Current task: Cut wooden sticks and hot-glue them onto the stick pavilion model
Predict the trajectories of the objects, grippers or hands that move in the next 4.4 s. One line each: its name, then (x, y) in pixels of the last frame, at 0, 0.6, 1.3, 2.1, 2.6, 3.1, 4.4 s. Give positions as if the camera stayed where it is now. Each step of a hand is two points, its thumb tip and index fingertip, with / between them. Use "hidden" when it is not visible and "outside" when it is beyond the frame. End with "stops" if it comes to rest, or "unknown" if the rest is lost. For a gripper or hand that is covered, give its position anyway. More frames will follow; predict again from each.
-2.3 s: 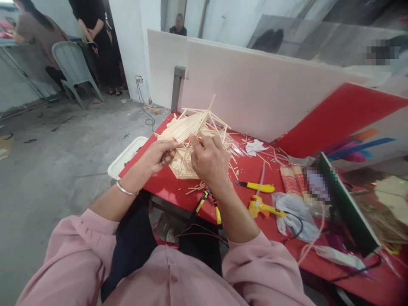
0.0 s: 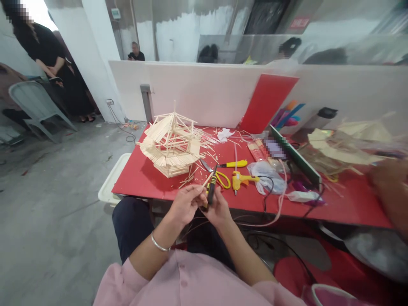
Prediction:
black and yellow cutting pliers: (212, 187) (224, 186) (218, 186) (209, 189) (209, 191) (211, 197) (217, 199)
thin wooden stick: (207, 181) (212, 161) (214, 168) (208, 173) (206, 174) (208, 179) (196, 173)
left hand: (202, 186)/(202, 189) (213, 166)/(207, 169) (208, 172)/(213, 176) (198, 176)/(203, 183) (200, 178)/(203, 182) (206, 181)/(201, 191) (196, 176)/(192, 175)
right hand: (215, 185)/(202, 189) (216, 210)/(211, 181) (216, 206)/(210, 179) (204, 211)/(202, 183) (208, 212)/(204, 198) (211, 217)/(204, 200) (223, 209)/(202, 201)

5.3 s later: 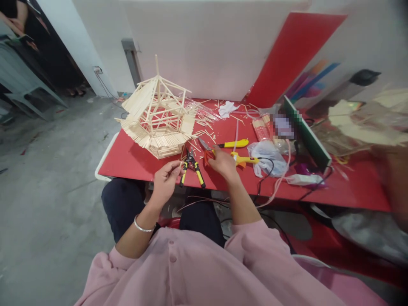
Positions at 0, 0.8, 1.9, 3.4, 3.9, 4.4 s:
red and yellow handled scissors: (208, 152) (204, 185) (185, 191) (205, 161) stops
thin wooden stick: (178, 165) (184, 172) (162, 182) (149, 156) (142, 136) (138, 125)
left hand: (181, 167)/(182, 164) (186, 173)/(191, 175) (168, 181)/(166, 190) (150, 154)/(153, 158) (141, 134)/(140, 140) (137, 129)/(134, 134)
right hand: (209, 158)/(213, 148) (195, 193)/(197, 174) (180, 199)/(182, 182) (247, 162)/(247, 163) unknown

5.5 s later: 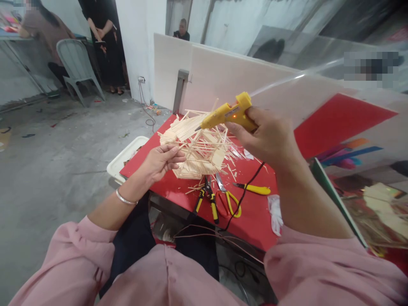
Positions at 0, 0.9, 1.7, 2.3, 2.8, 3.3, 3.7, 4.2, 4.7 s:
yellow hot glue gun: (228, 115) (222, 121) (220, 122) (219, 123) (218, 123) (220, 123) (219, 123) (220, 123) (233, 117)
right hand: (228, 124)/(233, 126) (216, 133)/(230, 118) (215, 133)/(226, 122) (214, 133)/(224, 126) (213, 133)/(223, 127) (214, 133)/(225, 126) (214, 133)/(224, 126) (215, 134)/(225, 127) (226, 128)/(235, 119)

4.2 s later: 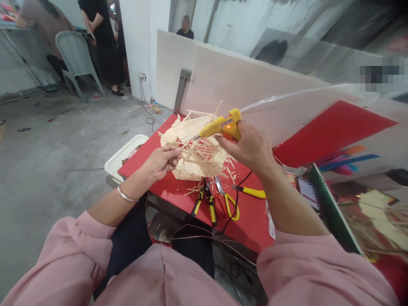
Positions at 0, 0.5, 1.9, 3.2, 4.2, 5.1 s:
yellow hot glue gun: (222, 125) (236, 120) (232, 121) stops
thin wooden stick: (187, 144) (193, 140) stops
left hand: (183, 151)/(180, 151) (188, 147)/(183, 149) (187, 142)/(188, 143) (188, 143)/(188, 144) (189, 143)/(187, 145) (186, 146)/(186, 147)
right hand: (218, 136)/(227, 129) (230, 131)/(238, 122) (228, 132)/(237, 124) (228, 132)/(237, 123) (230, 135)/(237, 124) (231, 134)/(238, 126)

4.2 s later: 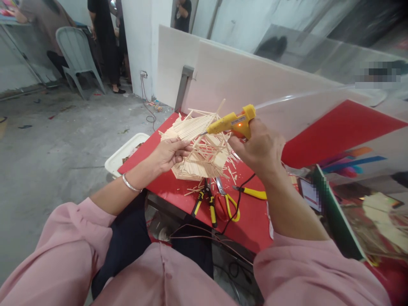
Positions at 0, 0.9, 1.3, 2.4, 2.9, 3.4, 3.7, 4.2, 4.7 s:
yellow hot glue gun: (234, 122) (234, 122) (236, 122) (225, 125) (226, 125) (225, 125) (224, 126) (221, 127) (243, 123)
right hand: (232, 135)/(239, 123) (233, 134)/(240, 126) (234, 135)/(242, 125) (227, 136)/(232, 128) (226, 137)/(232, 129) (226, 137)/(232, 129) (226, 137)/(231, 129) (224, 137)/(229, 130) (236, 135)/(245, 127)

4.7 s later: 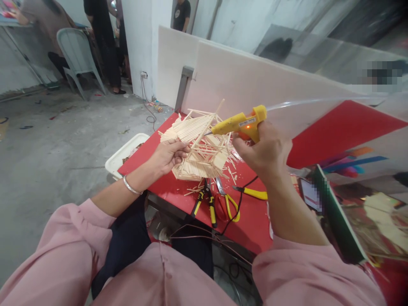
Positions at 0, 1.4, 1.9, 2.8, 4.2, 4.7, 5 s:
yellow hot glue gun: (242, 123) (235, 124) (235, 125) (236, 125) (258, 223) stops
left hand: (188, 144)/(186, 146) (187, 143)/(186, 146) (188, 143)/(186, 147) (182, 137)/(182, 145) (209, 204)/(213, 201) (217, 195)/(218, 192) (220, 193)/(222, 194)
right hand: (236, 135)/(244, 127) (230, 135)/(240, 129) (231, 136)/(242, 130) (231, 136)/(244, 130) (260, 217)/(262, 229) (242, 187)/(236, 182) (232, 176)/(232, 170)

